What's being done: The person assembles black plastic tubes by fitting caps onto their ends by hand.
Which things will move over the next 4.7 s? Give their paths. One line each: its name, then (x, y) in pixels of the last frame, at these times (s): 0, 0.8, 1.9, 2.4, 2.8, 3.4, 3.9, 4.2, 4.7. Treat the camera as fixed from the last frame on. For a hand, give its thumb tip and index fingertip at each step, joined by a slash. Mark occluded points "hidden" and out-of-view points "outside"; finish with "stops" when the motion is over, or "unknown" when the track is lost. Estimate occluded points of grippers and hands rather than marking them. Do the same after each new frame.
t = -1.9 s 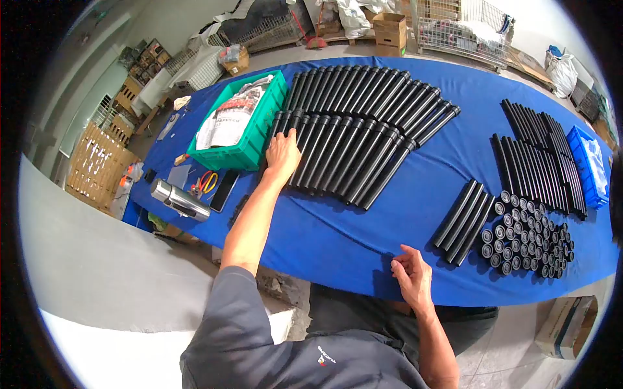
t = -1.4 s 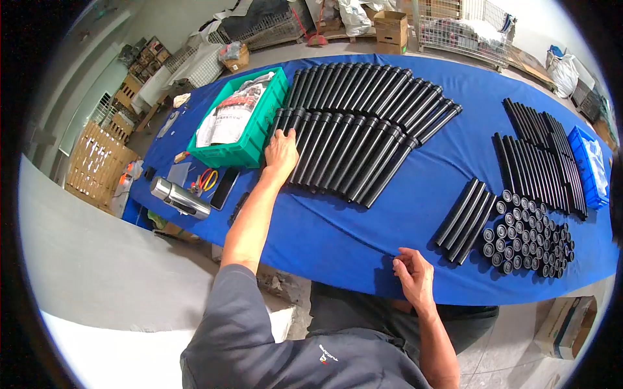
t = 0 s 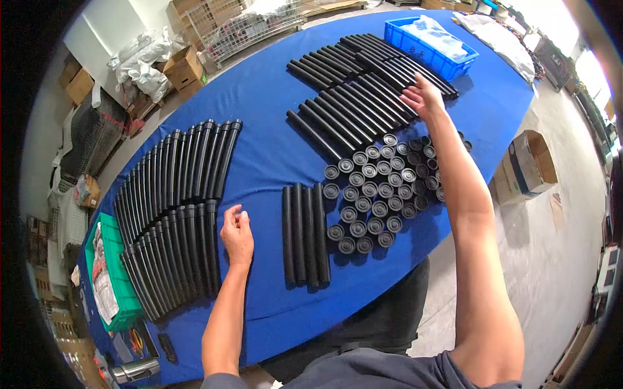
black plastic tube: hidden hidden (278, 242) (258, 253) (264, 242) (266, 236) (267, 231) stops
black plastic tube: hidden hidden (302, 262) (266, 254) (272, 243) (280, 238) stops
left hand: (244, 213)/(241, 208) (248, 214)/(243, 211) (224, 234)/(239, 227) (273, 294)/(255, 263) (276, 281)/(263, 257) (284, 281)/(266, 255) (281, 272)/(274, 254) (276, 271)/(261, 250) (275, 268)/(270, 252)
right hand: (414, 71)/(414, 81) (412, 70)/(404, 74) (301, 187)/(294, 178) (252, 208)/(252, 202) (260, 191)/(260, 179) (334, 305)/(334, 295) (377, 260)/(383, 245) (342, 186)/(331, 179) (335, 171)/(323, 172)

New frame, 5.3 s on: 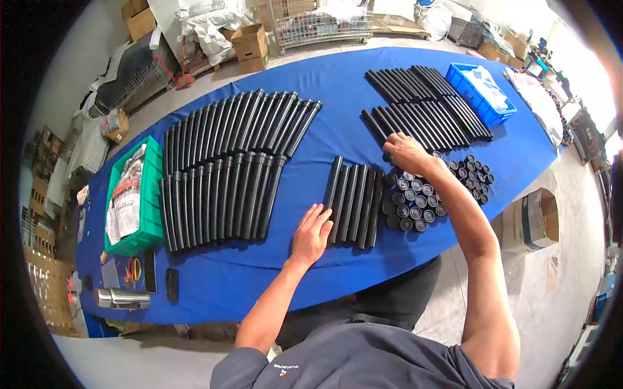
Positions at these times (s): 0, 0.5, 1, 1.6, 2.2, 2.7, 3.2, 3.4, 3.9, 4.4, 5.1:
black plastic tube: (332, 190) (331, 188) (332, 189) (317, 183) (297, 280) (310, 280) stops
left hand: (331, 223)/(328, 210) (325, 221)/(323, 208) (325, 219)/(324, 206) (317, 196)/(312, 180) (286, 287)/(293, 270) (304, 289)/(300, 276) (304, 289)/(303, 271) (303, 287)/(298, 269) (302, 288)/(304, 274) stops
right hand: (395, 156)/(389, 149) (431, 243)/(442, 222) (439, 239)/(451, 219) (373, 290)/(374, 275) (314, 288)/(304, 263) (320, 288)/(309, 270) (321, 286)/(310, 270) (321, 282)/(311, 266) (322, 281)/(312, 269) (322, 282)/(311, 266) (324, 287)/(312, 271)

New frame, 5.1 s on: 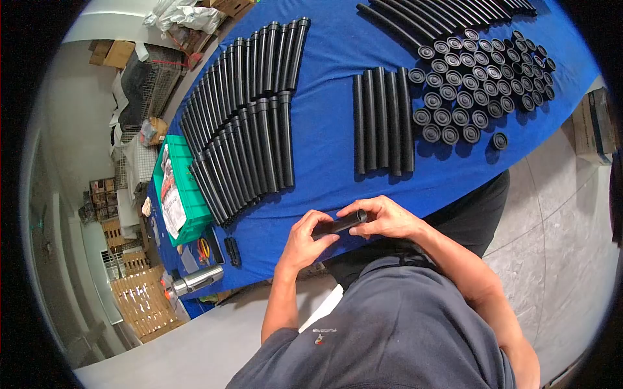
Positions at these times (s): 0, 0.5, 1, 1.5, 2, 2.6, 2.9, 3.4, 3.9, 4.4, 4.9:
black plastic tube: (338, 225) (330, 220) (326, 223) (327, 220) (335, 224) (333, 218) (325, 224) (313, 215) (309, 213) stops
round black plastic cap: (498, 141) (498, 141) (498, 141) (498, 141) (498, 141) (498, 141) (498, 141) (498, 141) (510, 132) (502, 124) (499, 114)
left hand: (335, 236)/(332, 218) (334, 235)/(326, 218) (319, 230)/(331, 236) (330, 227)/(327, 214) (331, 237)/(330, 217) (327, 233)/(324, 218) (331, 229)/(344, 218) (340, 219)/(339, 200) (332, 217)/(335, 199) stops
right hand: (353, 234)/(337, 216) (349, 233)/(337, 207) (352, 233)/(340, 216) (350, 230)/(335, 211) (351, 232)/(336, 214) (350, 224)/(339, 207) (345, 231)/(343, 213) (490, 149)/(504, 120) (504, 139)/(510, 123) (499, 136)/(490, 110) (501, 129)/(494, 103)

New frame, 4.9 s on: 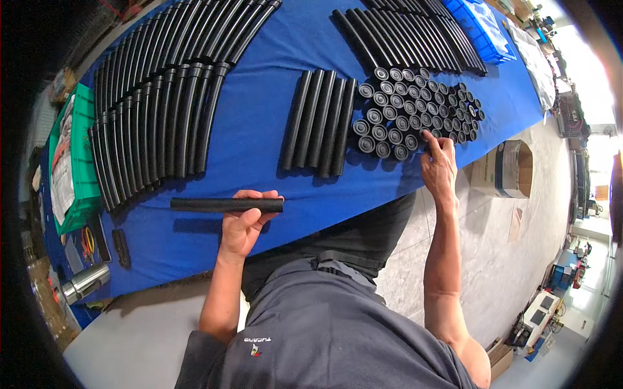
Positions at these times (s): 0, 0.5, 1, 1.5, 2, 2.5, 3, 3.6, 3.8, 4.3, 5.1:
black plastic tube: (227, 205) (224, 210) (223, 212) (218, 209) (234, 211) stops
round black plastic cap: (428, 142) (328, 208) (287, 209) (280, 211) (299, 213) (294, 214) (295, 216) (291, 220) (289, 220) (287, 219) (286, 225)
left hand: (257, 213)/(258, 193) (255, 216)/(255, 196) (251, 217)/(251, 199) (249, 213)/(249, 198) (229, 215)/(233, 200) (227, 215)/(230, 199) (228, 221)/(229, 204) stops
right hand: (428, 154)/(428, 133) (323, 221)/(323, 200) (280, 222)/(280, 203) (274, 220)/(272, 201) (282, 226)/(283, 203) (278, 223)/(279, 198) (281, 229)/(279, 210) (278, 231)/(277, 208) (276, 231)/(277, 208) (272, 229)/(275, 208) (274, 235)/(274, 212)

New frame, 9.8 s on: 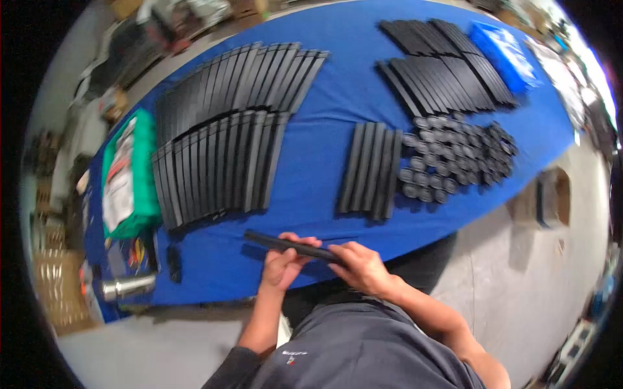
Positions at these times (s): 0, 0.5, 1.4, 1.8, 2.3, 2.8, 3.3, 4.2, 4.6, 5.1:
black plastic tube: (294, 247) (295, 247) (296, 248) (295, 248) (294, 249) (298, 250) (336, 288) (247, 75) (252, 74) (256, 69)
round black plastic cap: (339, 259) (348, 257) (350, 260) (349, 259) (348, 262) (352, 262) (373, 270) (254, 44) (265, 42) (270, 41)
left hand: (292, 252)/(295, 237) (288, 250)/(292, 238) (290, 251)/(293, 238) (291, 252)/(292, 241) (290, 253)/(291, 240) (293, 257)/(294, 241) (316, 309)/(322, 290) (258, 72)/(250, 71) (254, 71)/(251, 63) (278, 64)/(262, 59)
right hand: (332, 267)/(333, 250) (334, 266)/(334, 249) (334, 264)/(335, 249) (335, 266)/(334, 254) (333, 269)/(333, 256) (335, 269)/(334, 256) (360, 287)/(353, 273) (360, 255)/(362, 250) stops

